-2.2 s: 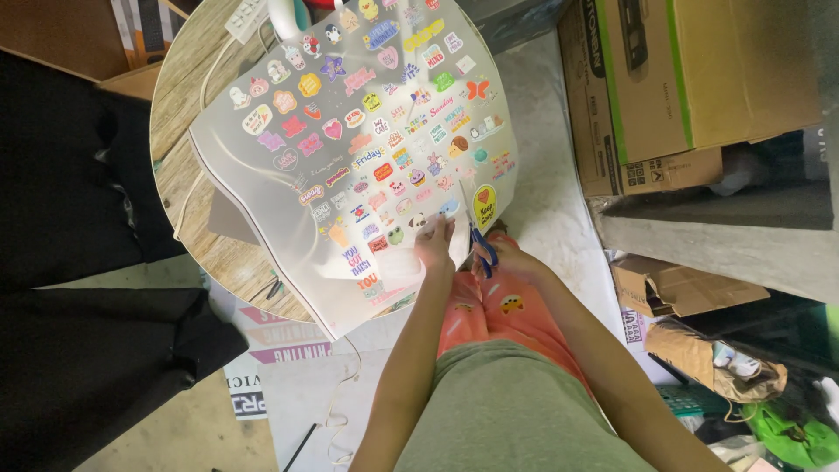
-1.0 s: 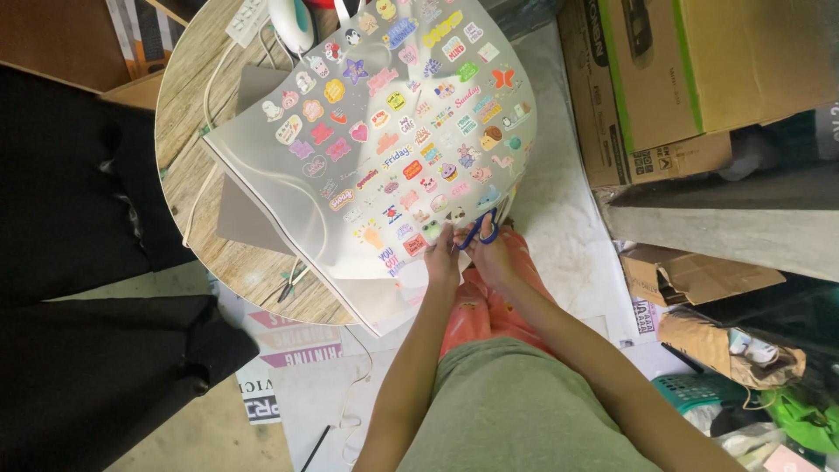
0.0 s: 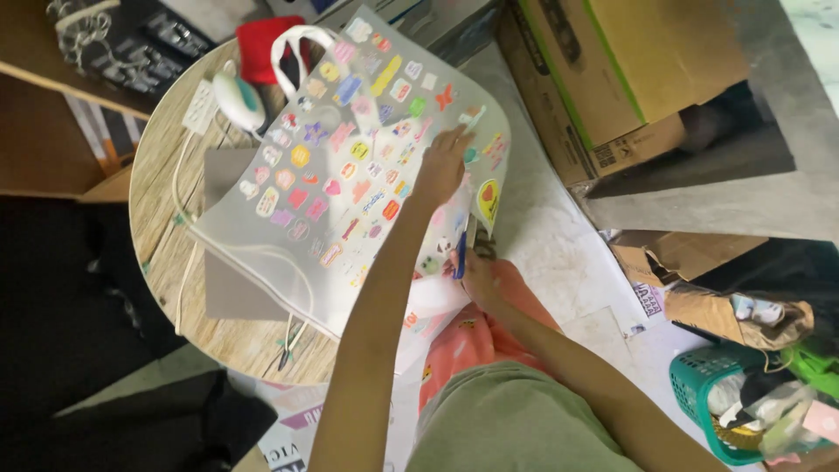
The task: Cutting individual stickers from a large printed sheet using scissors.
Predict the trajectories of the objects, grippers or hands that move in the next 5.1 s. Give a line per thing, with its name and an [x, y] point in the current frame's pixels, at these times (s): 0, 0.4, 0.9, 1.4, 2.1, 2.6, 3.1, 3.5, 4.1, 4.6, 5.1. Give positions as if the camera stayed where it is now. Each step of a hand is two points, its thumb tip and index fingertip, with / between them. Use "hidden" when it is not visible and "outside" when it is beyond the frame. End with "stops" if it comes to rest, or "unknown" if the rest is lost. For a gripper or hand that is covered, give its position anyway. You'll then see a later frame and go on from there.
large translucent printed sticker sheet: [364, 190] [364, 185] [375, 199] [389, 200] stops
blue-handled scissors: [463, 245] [466, 241] [475, 258] [488, 263] [495, 263] stops
left hand: [460, 162]/[473, 133] [489, 135]/[500, 96] [495, 137]/[492, 96] [506, 124]/[500, 117] [518, 133]/[512, 126] [520, 138]/[513, 130] stops
right hand: [455, 252]/[451, 257] [455, 251]/[454, 257] [466, 264]/[461, 273] [483, 269]/[469, 280] [490, 270]/[479, 279] [493, 267]/[479, 275] [490, 266]/[481, 275] [491, 266]/[481, 276] [484, 269]/[479, 277] [482, 271]/[481, 262] [487, 261]/[478, 274]

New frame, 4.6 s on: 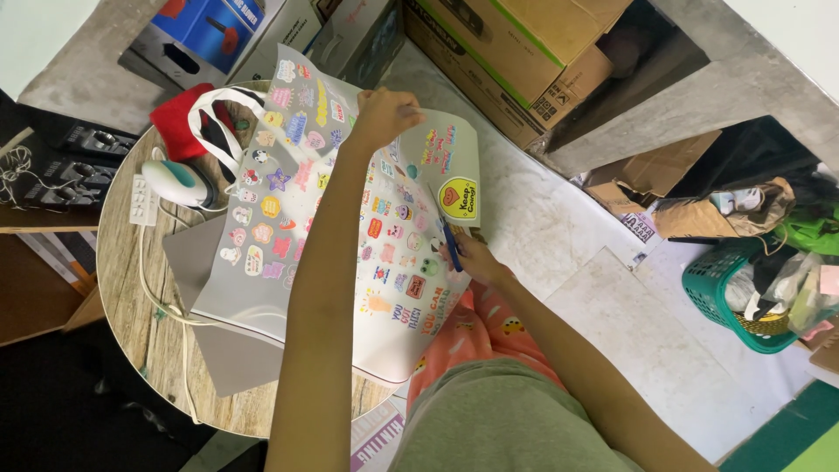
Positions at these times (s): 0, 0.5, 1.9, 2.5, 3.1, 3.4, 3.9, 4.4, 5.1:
large translucent printed sticker sheet: [334, 220] [332, 223] [337, 220] [337, 238] [341, 242] [340, 243] [344, 236] [347, 236] [351, 241]
blue-handled scissors: [448, 236] [448, 235] [464, 227] [472, 234] [460, 234] [457, 234] [458, 229] [461, 225] [463, 222]
left hand: [426, 119]/[416, 116] [426, 118]/[416, 116] [438, 249]/[453, 247] [440, 228]/[465, 220] [432, 234]/[444, 233] [430, 235]/[437, 231] [439, 237]/[446, 230] [432, 238]/[437, 231] [439, 212]/[452, 213]
right hand: [445, 251]/[443, 243] [443, 241]/[441, 256] [468, 224]/[460, 239] [475, 237]/[476, 252] [462, 230]/[462, 251] [459, 234]/[456, 253] [462, 224]/[455, 243] [461, 224]/[458, 243] [468, 221]/[463, 245]

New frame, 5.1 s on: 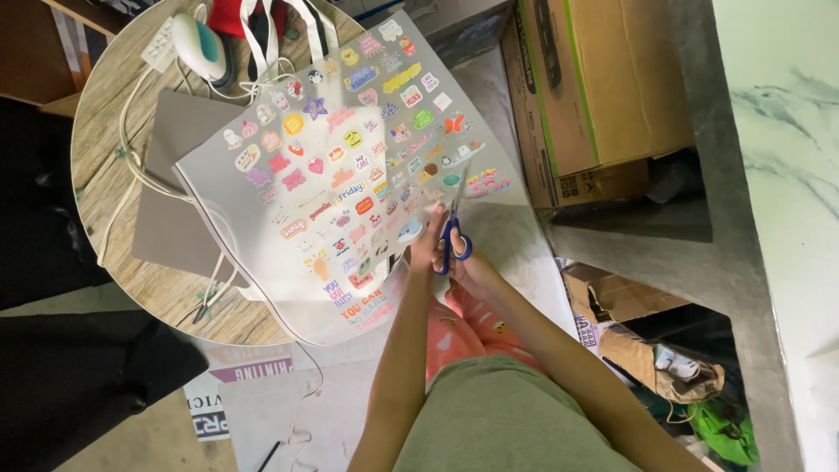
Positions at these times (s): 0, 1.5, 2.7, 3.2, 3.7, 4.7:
large translucent printed sticker sheet: [349, 182] [347, 191] [332, 190] [315, 196] [309, 186] [191, 178]
blue-handled scissors: [454, 228] [453, 255] [455, 186] [370, 201] [319, 193] [307, 174]
left hand: [439, 208]/[449, 216] [401, 257]/[398, 247] [356, 267]/[358, 258] [295, 272]/[280, 265] [273, 251]/[259, 252] [136, 204]/[72, 186]
right hand: [459, 230]/[441, 247] [454, 254]/[447, 276] [442, 204]/[449, 201] [366, 215]/[374, 211] [319, 212]/[330, 207] [292, 186]/[299, 182]

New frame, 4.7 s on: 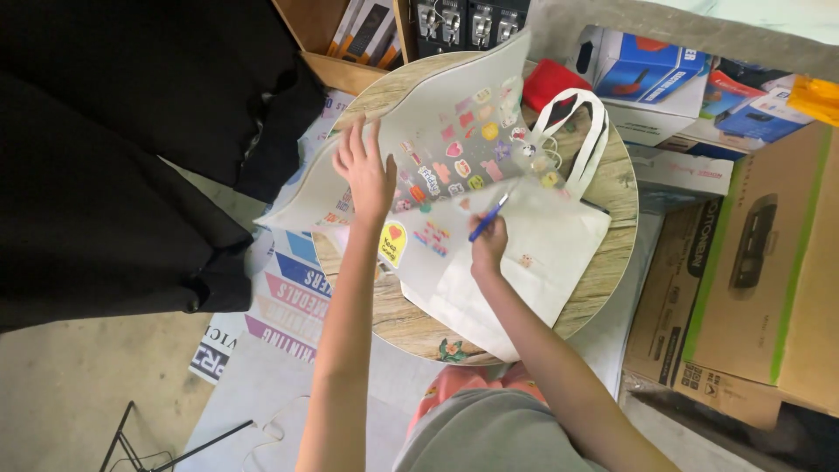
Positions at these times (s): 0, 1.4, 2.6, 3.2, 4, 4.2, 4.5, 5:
large translucent printed sticker sheet: [426, 164] [450, 209] [462, 235] [446, 230] [446, 234] [444, 235] [444, 236] [430, 231]
blue-handled scissors: [492, 216] [478, 370] [501, 363] [487, 362] [479, 367] [481, 366] [479, 368] [465, 369]
left hand: [389, 158]/[375, 121] [430, 316]/[420, 309] [488, 337]/[493, 349] [459, 336]/[464, 354] [455, 335]/[469, 350] [453, 336]/[467, 350] [452, 334]/[468, 346] [458, 341]/[467, 341]
right hand: [472, 217]/[480, 217] [470, 381]/[483, 394] [514, 365]/[479, 364] [495, 365]/[460, 360] [480, 366]/[457, 367] [480, 365]/[458, 367] [480, 365]/[459, 364] [460, 369]/[446, 379]

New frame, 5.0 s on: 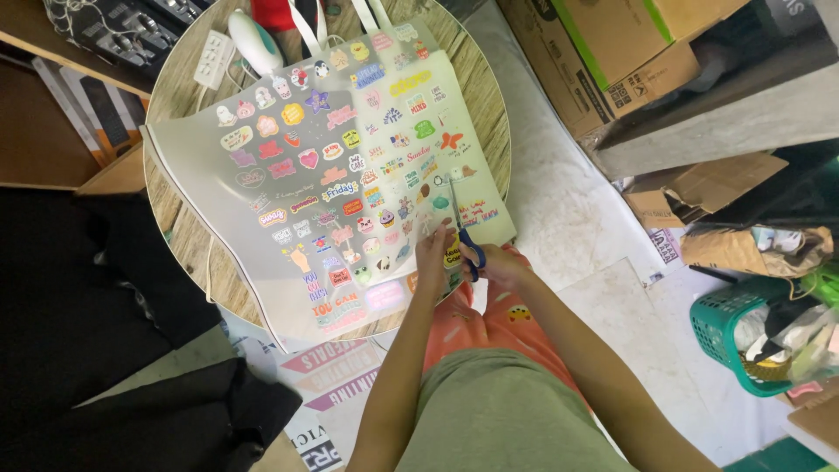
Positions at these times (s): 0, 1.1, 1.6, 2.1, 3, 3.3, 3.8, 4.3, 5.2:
large translucent printed sticker sheet: [336, 181] [331, 189] [335, 187] [340, 183] [341, 184] [341, 183] [337, 180] [349, 173] [361, 166]
blue-handled scissors: [465, 239] [486, 238] [490, 232] [491, 224] [486, 222] [488, 224] [498, 229] [504, 229] [497, 224]
left hand: [441, 228]/[449, 221] [445, 240]/[447, 240] [453, 236]/[451, 236] [459, 232]/[459, 230] [463, 231]/[463, 227] [463, 231]/[463, 228] [442, 229]/[439, 222] [444, 230]/[436, 221] [467, 226]/[468, 223]
right hand: [462, 243]/[462, 260] [486, 243]/[501, 251] [487, 230]/[503, 243] [488, 225]/[505, 238] [484, 225]/[497, 237] [485, 229]/[500, 240] [499, 233]/[512, 247] [505, 231]/[511, 251] [497, 223]/[495, 247]

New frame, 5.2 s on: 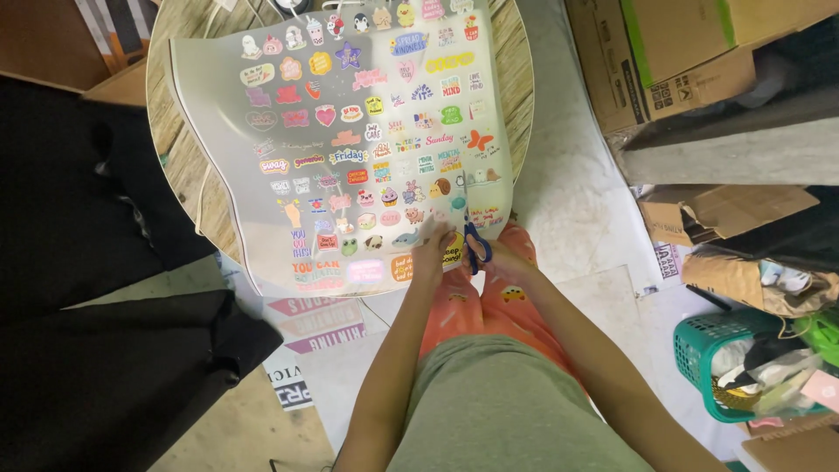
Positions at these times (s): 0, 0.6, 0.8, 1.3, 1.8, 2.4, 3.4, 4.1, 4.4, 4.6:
right hand: [470, 233]/[465, 255] [473, 229]/[478, 248] [477, 230]/[479, 248] [477, 230]/[482, 248] [473, 231]/[477, 250] [472, 235]/[472, 254] [472, 242]/[481, 255] stops

